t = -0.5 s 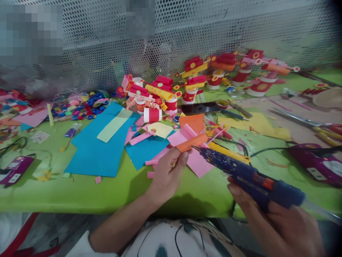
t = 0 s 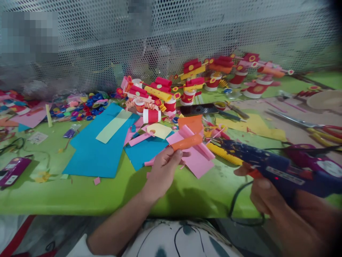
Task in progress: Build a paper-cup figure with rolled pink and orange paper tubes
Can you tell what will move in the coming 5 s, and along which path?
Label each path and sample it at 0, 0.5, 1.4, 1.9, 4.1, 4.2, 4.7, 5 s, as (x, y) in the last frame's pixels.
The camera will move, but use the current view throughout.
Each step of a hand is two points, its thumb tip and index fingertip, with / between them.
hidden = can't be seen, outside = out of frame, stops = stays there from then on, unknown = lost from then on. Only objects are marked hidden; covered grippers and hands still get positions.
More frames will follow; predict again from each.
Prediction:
blue hot glue gun: hidden hidden (268, 153) (254, 156) stops
orange paper tube: (187, 143) (186, 142) (157, 128) (134, 135) (161, 144) (161, 144) (165, 157) (168, 162)
short pink paper tube: (148, 175) (148, 175) (148, 175) (148, 175) (170, 178) (171, 178) (205, 156) (176, 153)
left hand: (183, 149)/(189, 147) (182, 148)/(186, 147) (156, 141)/(160, 136) (135, 141)/(138, 134) (171, 173)/(165, 148) (171, 174)/(166, 149) (164, 160)/(169, 159) (165, 163)/(170, 160)

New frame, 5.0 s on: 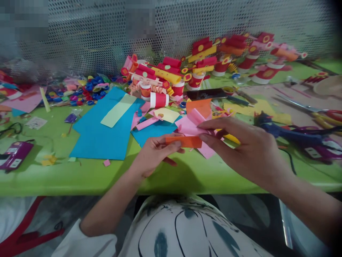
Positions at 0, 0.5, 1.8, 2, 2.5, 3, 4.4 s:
short pink paper tube: (196, 130) (184, 137) (183, 132) (182, 132) (182, 130) (181, 132) (182, 133)
right hand: (205, 133)/(199, 129) (193, 138)/(185, 133) (185, 132)/(185, 127) (184, 131)/(185, 126) (184, 129)/(185, 125) (182, 131)/(182, 126) (182, 132)/(182, 128)

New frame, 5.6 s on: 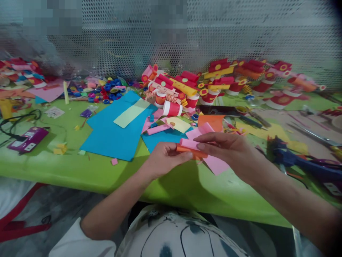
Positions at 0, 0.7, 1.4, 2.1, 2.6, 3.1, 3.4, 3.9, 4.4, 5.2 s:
orange paper tube: (192, 151) (188, 144) (200, 139) (195, 138) (194, 139) (192, 149) (192, 142) (201, 143) (195, 150) (196, 150)
short pink paper tube: (193, 145) (190, 138) (194, 143) (194, 143) (192, 143) (190, 144) (193, 148) (204, 149) (198, 157) (196, 158)
left hand: (196, 154)/(195, 154) (191, 147)/(190, 144) (184, 137)/(190, 148) (188, 141)/(192, 149) (187, 138)/(192, 149) (186, 137)/(189, 149) (189, 144)/(192, 146) (185, 142)/(191, 146) (186, 152)/(187, 152) (186, 154)/(186, 154)
right hand: (195, 145)/(193, 141) (211, 144)/(204, 131) (204, 148)/(206, 133) (203, 146)/(203, 136) (203, 145)/(206, 136) (207, 147)/(203, 148) (206, 149)/(203, 146) unknown

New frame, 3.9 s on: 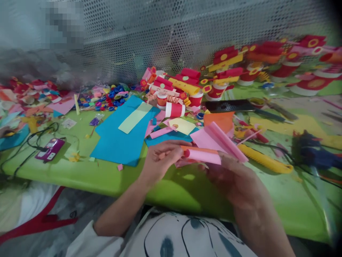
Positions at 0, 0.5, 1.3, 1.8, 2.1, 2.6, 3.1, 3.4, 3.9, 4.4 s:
orange paper tube: (200, 150) (197, 155) (198, 156) (192, 147) (201, 152) (201, 151) (199, 153) (192, 155) (189, 148) (190, 150)
short pink paper tube: (204, 156) (200, 163) (199, 164) (192, 151) (197, 155) (198, 154) (203, 148) (197, 150) (187, 141) (190, 144)
left hand: (183, 149)/(191, 153) (186, 159)/(188, 158) (188, 160)/(189, 159) (182, 150)/(183, 152) (186, 151)/(188, 155) (186, 151)/(185, 152) (191, 154)/(182, 141) (199, 159)/(188, 141) (183, 146)/(175, 134) (187, 150)/(177, 135)

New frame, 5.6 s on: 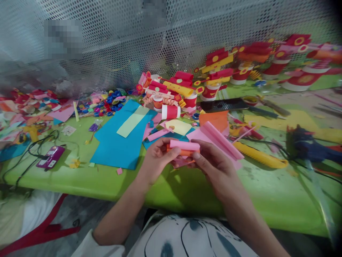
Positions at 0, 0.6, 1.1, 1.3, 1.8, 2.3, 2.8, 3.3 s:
orange paper tube: (183, 152) (184, 154) (182, 153) (182, 153) (180, 154) (178, 154) (181, 154) (168, 143)
short pink paper tube: (185, 145) (186, 147) (185, 146) (185, 146) (184, 148) (182, 149) (181, 148) (165, 137)
left hand: (181, 148)/(178, 143) (188, 155)/(180, 141) (187, 155)/(179, 140) (186, 153)/(178, 140) (186, 155)/(179, 141) (181, 152)/(177, 143) (183, 152)/(179, 140) (169, 140)/(165, 132)
right hand: (194, 153)/(192, 142) (198, 149)/(192, 144) (197, 148)/(191, 143) (195, 150)/(190, 145) (191, 153)/(190, 146) (189, 159)/(189, 146) (189, 157)/(191, 143) (199, 150)/(200, 145)

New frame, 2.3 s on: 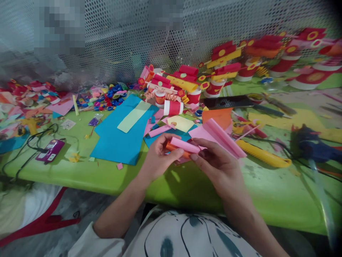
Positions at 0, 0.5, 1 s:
orange paper tube: (181, 151) (184, 151) (171, 139)
short pink paper tube: (185, 146) (184, 144) (168, 133)
left hand: (184, 148)/(180, 140) (186, 148)/(182, 136) (171, 136)/(167, 128)
right hand: (191, 156)/(192, 142) (192, 154)/(194, 140) (203, 147)/(203, 142)

